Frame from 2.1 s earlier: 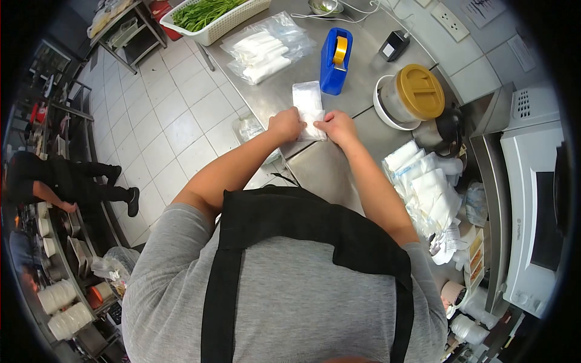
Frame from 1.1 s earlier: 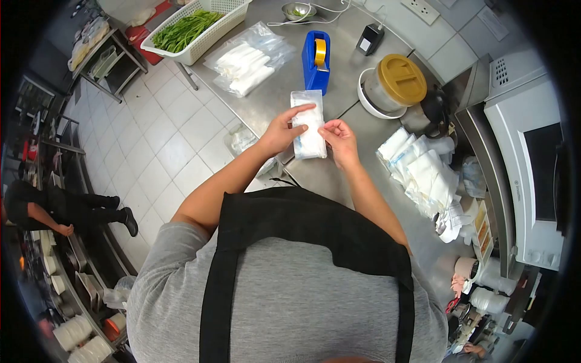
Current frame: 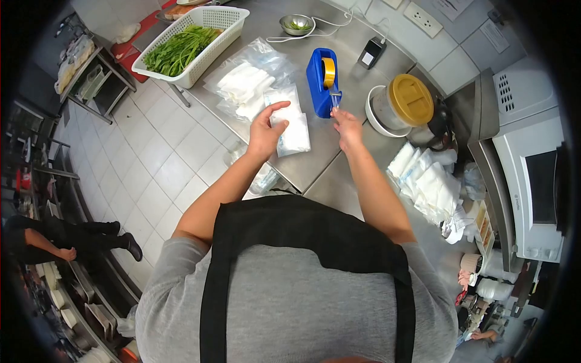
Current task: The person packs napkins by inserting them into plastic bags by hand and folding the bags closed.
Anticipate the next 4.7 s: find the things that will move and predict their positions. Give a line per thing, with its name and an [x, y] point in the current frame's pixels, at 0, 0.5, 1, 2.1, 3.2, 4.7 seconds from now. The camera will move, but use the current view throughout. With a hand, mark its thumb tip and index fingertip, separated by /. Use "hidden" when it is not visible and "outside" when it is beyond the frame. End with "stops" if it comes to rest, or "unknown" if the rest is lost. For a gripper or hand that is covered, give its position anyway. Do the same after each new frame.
clear plastic bag with white napkins: [290, 122] [308, 119] [379, 158] [395, 170] hidden hidden
left hand: [287, 124]/[288, 105] [306, 122]/[311, 104] [375, 163]/[391, 153] [395, 175]/[407, 160] [398, 188]/[410, 166] [371, 196]/[379, 170]
right hand: [334, 107]/[332, 112] [346, 135]/[350, 133] [378, 171]/[391, 174] [391, 187]/[393, 182] unknown

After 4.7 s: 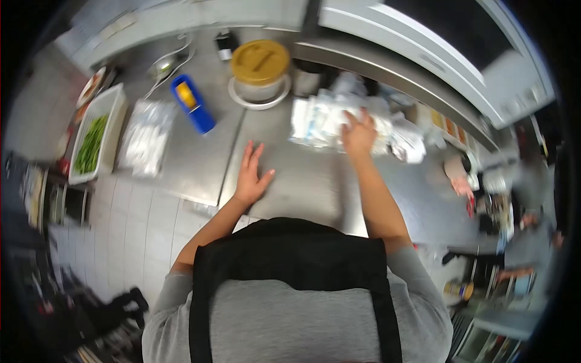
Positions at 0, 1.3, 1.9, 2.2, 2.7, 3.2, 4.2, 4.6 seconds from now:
clear plastic bag with white napkins: hidden [138, 138] [126, 157] [214, 182] [260, 166] [239, 152] [229, 140] [236, 164]
left hand: [273, 172]/[263, 145] [125, 141]/[124, 141] [133, 154]/[137, 151] [184, 188]/[183, 179] [212, 147]/[214, 149] [188, 133]/[193, 129] [189, 150]/[191, 150] [205, 176]/[205, 177]
right hand: [343, 126]/[348, 113] [262, 178]/[260, 174] [163, 147]/[140, 133] [224, 155]/[220, 147] [314, 129]/[310, 130] [309, 166]/[313, 131] [277, 139]/[275, 135] [278, 173]/[279, 170]

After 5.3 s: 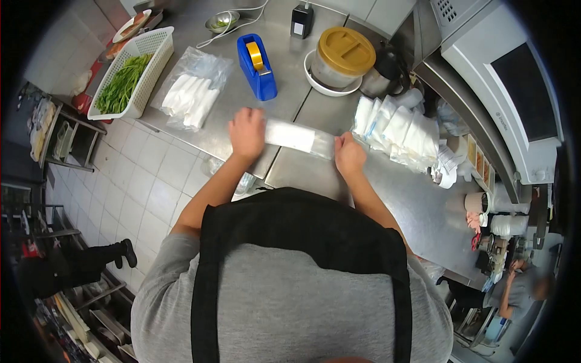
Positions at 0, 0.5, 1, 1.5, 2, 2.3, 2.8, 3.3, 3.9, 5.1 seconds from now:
clear plastic bag with white napkins: [295, 138] [305, 142] [310, 140] [314, 137] [315, 134] [316, 132] [321, 128] [323, 124] [319, 120] [427, 346]
left hand: [265, 122]/[265, 118] [293, 135]/[307, 129] [309, 147]/[321, 132] [304, 166]/[324, 134] [302, 165]/[322, 139] [293, 164]/[305, 153] [300, 160]/[304, 156] [305, 155]/[305, 144] [308, 128]/[304, 126] [404, 219]/[414, 201]
right hand: [336, 138]/[342, 142] [341, 150]/[335, 143] [319, 166]/[316, 161] [319, 164]/[318, 157] [320, 165]/[320, 157] [321, 164]/[319, 156] [329, 167]/[323, 156] [323, 155]/[328, 154] [326, 130]/[334, 132] [417, 344]/[418, 342]

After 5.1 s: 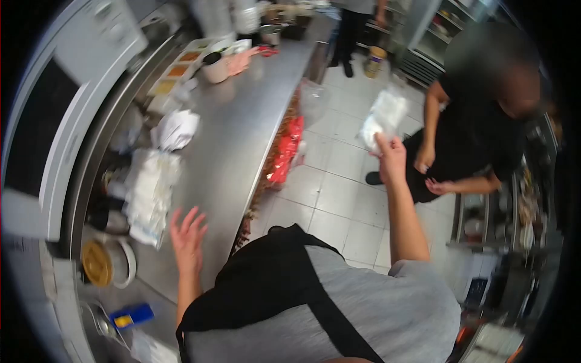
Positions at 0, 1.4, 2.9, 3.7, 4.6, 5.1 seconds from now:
clear plastic bag with white napkins: [384, 116] [159, 317] [159, 356] [147, 325] [142, 298] [147, 246]
left hand: [194, 228]/[180, 210] [168, 320]/[157, 315] [165, 357]/[150, 360] [155, 332]/[134, 329] [148, 304]/[129, 298] [172, 302]/[149, 300]
right hand: [379, 135]/[377, 131] [162, 315]/[167, 313] [144, 309]/[146, 306] [152, 318]/[138, 299] [151, 291]/[147, 286] [158, 244]/[150, 233]

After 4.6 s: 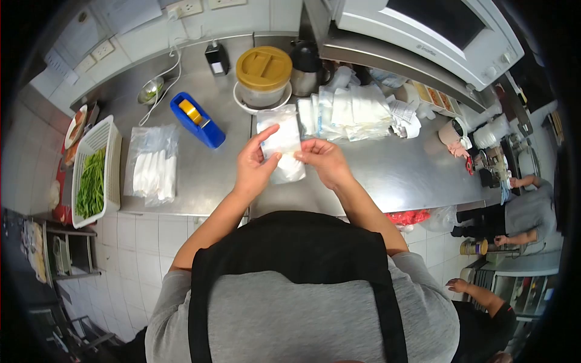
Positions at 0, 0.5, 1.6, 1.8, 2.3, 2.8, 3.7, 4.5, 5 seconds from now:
clear plastic bag with white napkins: [281, 143] [318, 130] hidden hidden hidden hidden hidden hidden hidden
clear plastic bag with white napkins: hidden hidden [142, 168] [143, 165] [124, 170] [248, 162] [276, 146] [265, 169] [266, 167]
left hand: [281, 155]/[276, 127] [270, 176]/[254, 146] [127, 170]/[122, 166] [129, 167]/[124, 163] [124, 157]/[121, 145] [191, 173]/[183, 162] [220, 120]/[214, 115] [216, 164]/[212, 164] [210, 169]/[207, 169]
right hand: [297, 154]/[297, 147] [327, 143]/[334, 130] [303, 169]/[298, 160] [301, 168]/[297, 161] [284, 171]/[281, 155] [272, 136]/[269, 130] [317, 117]/[313, 114] [291, 133]/[292, 133] [293, 139]/[293, 137]

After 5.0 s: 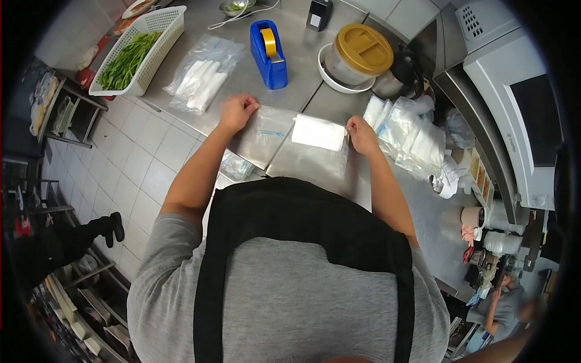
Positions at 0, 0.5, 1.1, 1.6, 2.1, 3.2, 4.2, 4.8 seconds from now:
clear plastic bag with white napkins: [309, 136] [309, 136] [305, 132] [305, 131] [308, 137] [328, 145] [319, 134] [318, 129]
left hand: [256, 106]/[252, 104] [252, 163]/[256, 156] [262, 144]/[261, 132] [267, 118]/[261, 113] [296, 135]/[295, 125] [331, 138]/[341, 127] [298, 155]/[309, 155] [304, 173]/[312, 152]
right hand: [348, 127]/[349, 125] [322, 187]/[334, 158] [337, 149]/[341, 151] [341, 131]/[346, 139] [334, 115]/[343, 116] [318, 187]/[317, 177] [351, 172]/[340, 158] [338, 155]/[339, 154]

